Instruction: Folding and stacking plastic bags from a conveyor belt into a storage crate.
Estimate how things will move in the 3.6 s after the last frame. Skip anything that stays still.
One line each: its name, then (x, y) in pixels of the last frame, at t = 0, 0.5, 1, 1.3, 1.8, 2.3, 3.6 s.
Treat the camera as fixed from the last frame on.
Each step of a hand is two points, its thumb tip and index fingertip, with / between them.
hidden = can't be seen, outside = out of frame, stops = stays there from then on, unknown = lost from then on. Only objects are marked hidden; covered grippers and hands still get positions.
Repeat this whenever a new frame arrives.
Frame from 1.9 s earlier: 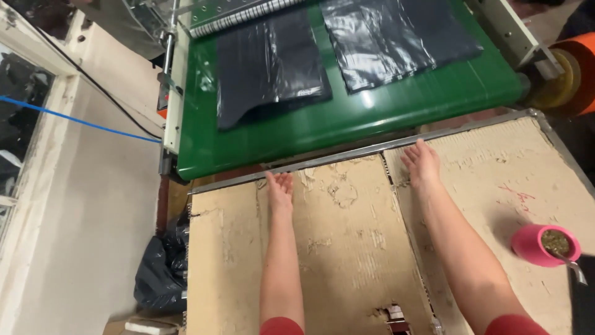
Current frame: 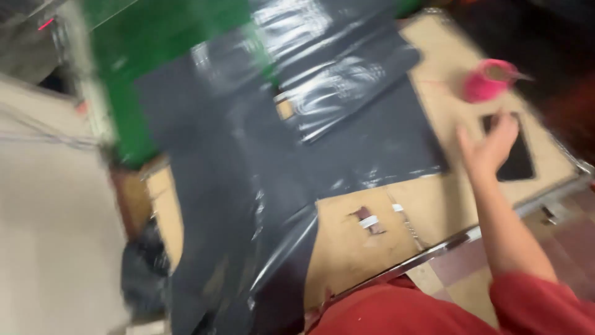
black plastic bag: hidden (229, 285) (247, 204) (248, 212) (250, 215) (262, 230) (293, 239)
right hand: (446, 130)/(493, 112) (329, 286)/(327, 278) (316, 201)/(330, 185) (331, 217)/(334, 207) (263, 133)/(256, 121) (272, 169)/(266, 167) (324, 246)/(324, 253)

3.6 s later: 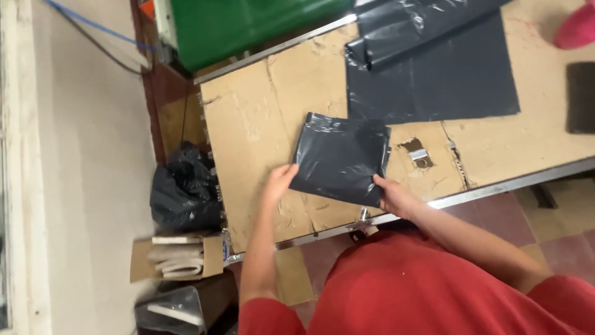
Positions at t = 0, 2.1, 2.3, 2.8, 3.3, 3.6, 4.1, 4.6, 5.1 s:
black plastic bag: (340, 160) (281, 173) stops
black plastic bag: (430, 61) (499, 120) (460, 93) (424, 103) (425, 92) (434, 108) (430, 123) (435, 119) (470, 136)
left hand: (291, 164)/(292, 172) (412, 194)/(404, 195) (357, 65)/(331, 67) (344, 70)/(333, 73) (384, 66)/(377, 65) (336, 78)/(372, 79) (354, 111)/(347, 109) (376, 185)/(376, 164) (442, 114)/(441, 133)
right hand: (370, 171)/(367, 180) outside (562, 31)/(570, 26) (472, 31)/(480, 30) (459, 18)/(470, 11) (488, 48)/(489, 38) (519, 150)/(502, 136) (418, 178)/(410, 146) (459, 186)/(452, 188)

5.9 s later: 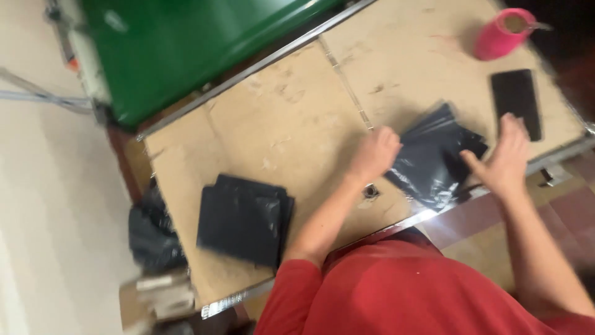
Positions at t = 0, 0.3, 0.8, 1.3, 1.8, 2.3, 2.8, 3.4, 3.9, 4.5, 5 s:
black plastic bag: (244, 221) (244, 221) (256, 208) hidden hidden hidden hidden hidden hidden hidden hidden
black plastic bag: (435, 158) (390, 149) (333, 173) (226, 224) (237, 220) (256, 237) (505, 195) outside outside outside hidden
left hand: (399, 145)/(392, 144) (287, 179)/(280, 174) (202, 206)/(202, 203) (196, 224)/(193, 221) (225, 219)/(197, 211) (242, 206)/(231, 196) (423, 174)/(385, 129) outside outside outside (318, 240)/(313, 228)
right hand: (463, 154)/(499, 122) (430, 133)/(435, 133) (373, 152)/(372, 148) (241, 197)/(243, 194) (257, 282)/(235, 262) (271, 222)/(272, 177) (518, 181)/(513, 168) outside outside outside (377, 151)/(375, 130)

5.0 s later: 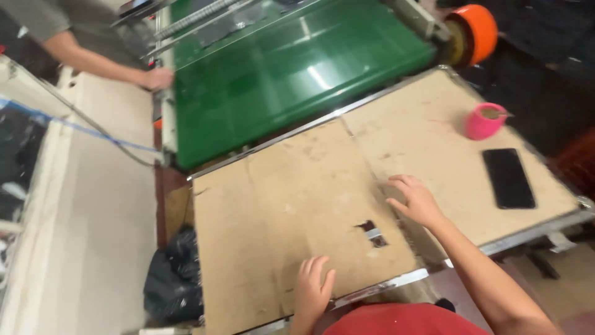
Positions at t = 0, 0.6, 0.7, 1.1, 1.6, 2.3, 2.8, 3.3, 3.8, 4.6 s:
pink mate cup with metal straw: (485, 121) (485, 121) (485, 121) (485, 121) (488, 121) (425, 199) (417, 218) (410, 220) (414, 216) (480, 132)
left hand: (332, 270)/(328, 259) (277, 235)/(277, 234) (281, 235)/(281, 237) (284, 236)/(282, 236) (284, 237)/(280, 239) (284, 234)/(281, 237) stops
right hand: (388, 200)/(387, 183) (371, 212)/(379, 187) (371, 211)/(379, 186) (470, 159)/(495, 152) (475, 127)/(505, 108) (398, 211)/(457, 158) (412, 235)/(450, 186) (403, 242)/(439, 189) (391, 238)/(437, 176) (462, 136)/(497, 126)

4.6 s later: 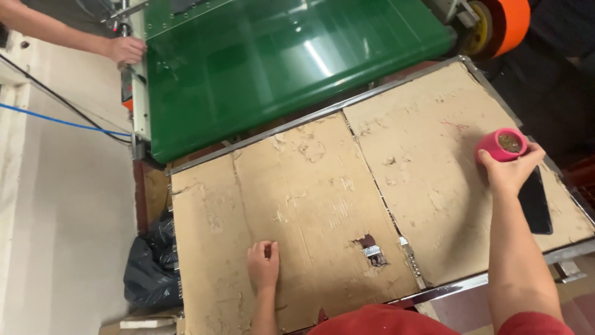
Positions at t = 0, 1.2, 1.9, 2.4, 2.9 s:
right hand: (481, 151)/(523, 143) (393, 210)/(404, 193) stops

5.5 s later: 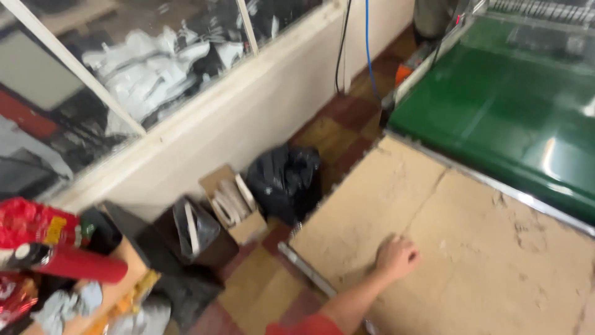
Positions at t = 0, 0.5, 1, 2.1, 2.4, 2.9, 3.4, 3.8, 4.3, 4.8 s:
black plastic bag: hidden hidden hidden hidden hidden (579, 88) (545, 124) (529, 158) (470, 240) (465, 223)
left hand: (419, 258)/(412, 260) (421, 258)/(415, 265) (417, 253)/(413, 259) (457, 216)/(456, 217) (464, 200)/(461, 201) (475, 180)/(473, 186) (467, 157)/(469, 172) (446, 179)/(438, 184) (379, 273)/(375, 244) (381, 216)/(362, 209)

